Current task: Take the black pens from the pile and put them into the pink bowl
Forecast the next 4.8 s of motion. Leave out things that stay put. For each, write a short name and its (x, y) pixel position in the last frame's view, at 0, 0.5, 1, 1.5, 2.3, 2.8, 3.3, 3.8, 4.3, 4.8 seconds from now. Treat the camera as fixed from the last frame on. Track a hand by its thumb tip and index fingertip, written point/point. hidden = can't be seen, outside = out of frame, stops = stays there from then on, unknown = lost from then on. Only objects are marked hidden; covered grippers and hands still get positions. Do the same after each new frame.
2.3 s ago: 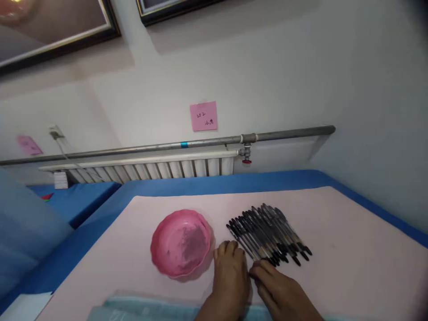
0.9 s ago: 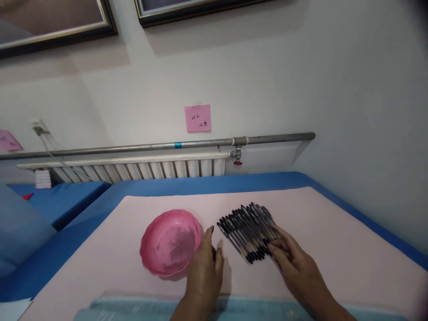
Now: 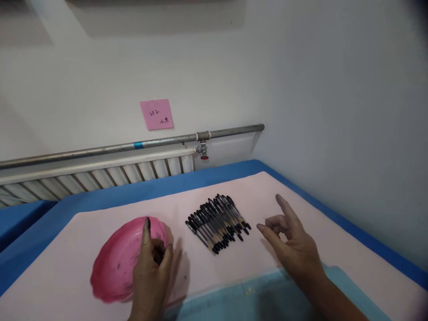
pink bowl: (127, 259) (127, 259) (127, 259) (144, 264) (148, 266) stops
black pen: (201, 237) (201, 237) (201, 237) (198, 234) (182, 260) (176, 272) (182, 261) (179, 267) stops
pen cap: hidden hidden hidden hidden (166, 240) (147, 240) (151, 237) hidden hidden hidden
left hand: (171, 241)/(142, 221) (174, 240)/(153, 220) (163, 245)/(166, 235) (172, 248)/(177, 241) (166, 237)/(169, 243) (142, 230)/(142, 243) (152, 235)/(159, 235) (162, 239)/(166, 242) (160, 237)/(163, 241) (158, 238)/(160, 244)
right hand: (264, 221)/(277, 194) (258, 222)/(265, 197) (234, 230)/(229, 228) (210, 239)/(204, 241) (188, 269)/(182, 271) (188, 282)/(186, 279) (188, 263)/(189, 275) (181, 274)/(186, 271) (180, 263)/(184, 280) (179, 268)/(181, 274)

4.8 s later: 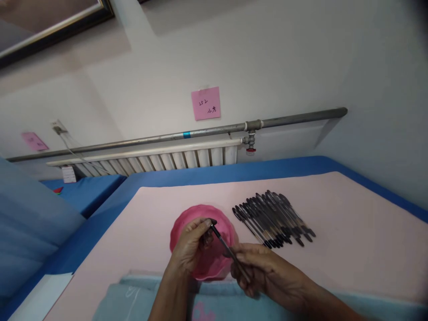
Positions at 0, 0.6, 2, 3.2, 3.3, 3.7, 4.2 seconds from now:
left hand: (211, 220)/(212, 226) (210, 220)/(211, 225) (223, 231)/(222, 236) (218, 226)/(218, 232) (219, 227)/(218, 230) (184, 210)/(184, 213) (224, 223)/(221, 229)
right hand: (235, 252)/(235, 259) (236, 245)/(235, 255) (236, 262)/(237, 257) (237, 265)/(236, 261) (236, 267)/(237, 262) (241, 281)/(237, 277) (233, 263)/(234, 262)

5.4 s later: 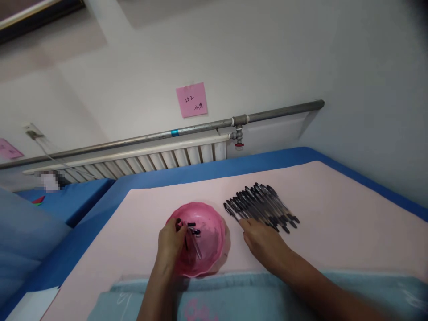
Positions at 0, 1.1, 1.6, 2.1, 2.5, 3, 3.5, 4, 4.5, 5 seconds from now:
black pen: (238, 220) (227, 250) (227, 246) (231, 238) (227, 242) (228, 243) (232, 232) stops
pen cap: (229, 209) (183, 213) (199, 219) (198, 220) hidden hidden hidden (194, 214) (192, 214) (191, 217)
left hand: (187, 224)/(184, 220) (183, 209)/(182, 220) (198, 216)/(200, 223) (190, 221)/(191, 218) (205, 217)/(208, 225) (197, 214)/(200, 213) (196, 226)/(199, 223) (193, 212)/(195, 214) (192, 213)/(193, 213) (189, 212)/(189, 211)
right hand: (252, 233)/(243, 236) (235, 254)/(233, 256) (233, 248)/(234, 257) (233, 239)/(232, 244) (231, 245)/(230, 247) (231, 244)/(231, 249) (234, 233)/(234, 239) (234, 230)/(234, 235) (233, 233)/(233, 239) (232, 233)/(235, 239)

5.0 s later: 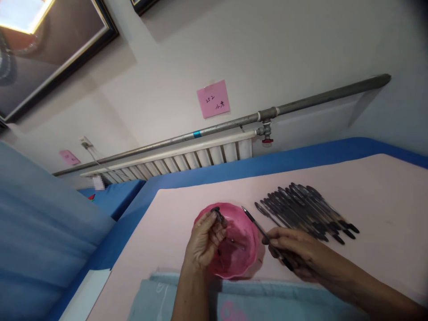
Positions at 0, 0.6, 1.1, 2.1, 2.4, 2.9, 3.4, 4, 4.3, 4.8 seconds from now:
black pen: (267, 238) (267, 239) (267, 241) (265, 257) (261, 260) (257, 261) (258, 262) (256, 258) (255, 261) (264, 256)
pen cap: (220, 218) (219, 217) (228, 222) stops
left hand: (217, 213)/(217, 212) (214, 213)/(217, 213) (225, 216)/(221, 211) (240, 221)/(237, 226) (237, 220)/(236, 223) (236, 222)/(233, 222) (237, 225)/(234, 222) (231, 218)/(228, 223) (220, 215)/(218, 224) (236, 224)/(236, 222)
right hand: (268, 238)/(271, 246) (268, 239)/(271, 246) (267, 242)/(270, 248) (267, 262)/(268, 257) (264, 257)/(267, 267) (262, 264)/(260, 270) (265, 274)/(262, 262) (263, 289)/(266, 271) (270, 292)/(270, 275) (271, 273)/(272, 266)

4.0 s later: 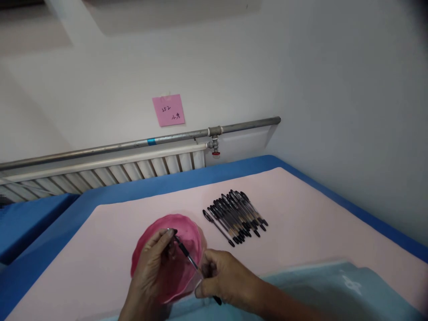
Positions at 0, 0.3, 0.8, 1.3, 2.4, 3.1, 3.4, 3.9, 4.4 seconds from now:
black pen: (196, 267) (196, 270) (203, 262) (207, 270) (204, 269) (208, 256) (210, 240) (212, 233) (213, 231)
left hand: (176, 231)/(173, 236) (166, 229)/(164, 238) (181, 236)/(182, 233) (162, 226)/(161, 232) (191, 238)/(193, 238) (167, 235)/(164, 241) (205, 257)/(200, 265) (209, 259)/(208, 272) (205, 249)/(205, 270)
right hand: (200, 298)/(205, 277) (207, 297)/(208, 280) (208, 278)/(209, 271) (210, 286)/(210, 278) (209, 281)/(209, 275) (209, 264)/(210, 262) (206, 246)/(210, 249) (204, 241)/(211, 246) (206, 238)/(208, 240)

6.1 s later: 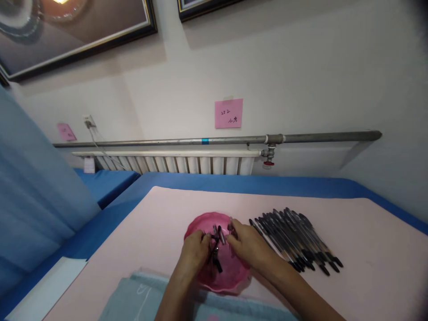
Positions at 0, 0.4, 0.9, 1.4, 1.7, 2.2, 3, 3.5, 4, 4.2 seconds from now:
black pen: (268, 243) (268, 243) (268, 243) (263, 235) (240, 245) (240, 265) (234, 274) (220, 261) (223, 263) (226, 262)
left hand: (207, 232)/(210, 242) (210, 233)/(213, 244) (212, 239)/(213, 249) (216, 235)/(217, 240) (219, 225)/(220, 236) (202, 225)/(198, 237) (213, 234)/(213, 239) (210, 235)/(203, 230) stops
right hand: (229, 233)/(225, 231) (233, 244)/(228, 218) (228, 246)/(225, 249) (274, 244)/(266, 247) (246, 240)/(236, 242) (239, 261)/(242, 264) (233, 270)/(228, 268) (219, 268)/(217, 260) (218, 265)/(218, 260) (220, 270)/(224, 260)

